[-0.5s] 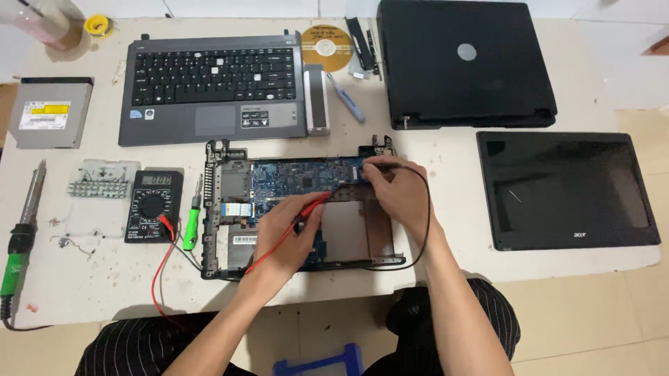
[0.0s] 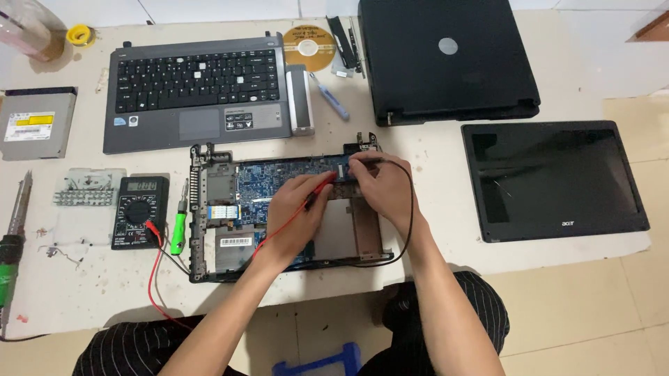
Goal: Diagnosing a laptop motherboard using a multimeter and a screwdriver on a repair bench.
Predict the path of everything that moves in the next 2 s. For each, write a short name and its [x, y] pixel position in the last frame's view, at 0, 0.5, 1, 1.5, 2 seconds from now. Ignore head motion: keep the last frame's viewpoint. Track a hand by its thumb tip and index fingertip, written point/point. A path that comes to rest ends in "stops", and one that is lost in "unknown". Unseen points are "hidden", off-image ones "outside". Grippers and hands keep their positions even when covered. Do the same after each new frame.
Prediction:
red multimeter probe: [324, 184] [327, 188] [328, 190] [333, 203] [289, 217]
black multimeter probe: [368, 161] [369, 162] [368, 162] [368, 162] [316, 210]
left hand: [331, 185]/[333, 174] [334, 188]/[337, 178] [336, 190]/[336, 180] [338, 200]/[338, 189] [292, 214]/[298, 190]
right hand: [351, 159]/[350, 159] [355, 159]/[352, 157] [354, 158]/[351, 155] [351, 161]/[349, 160] [306, 205]/[302, 200]

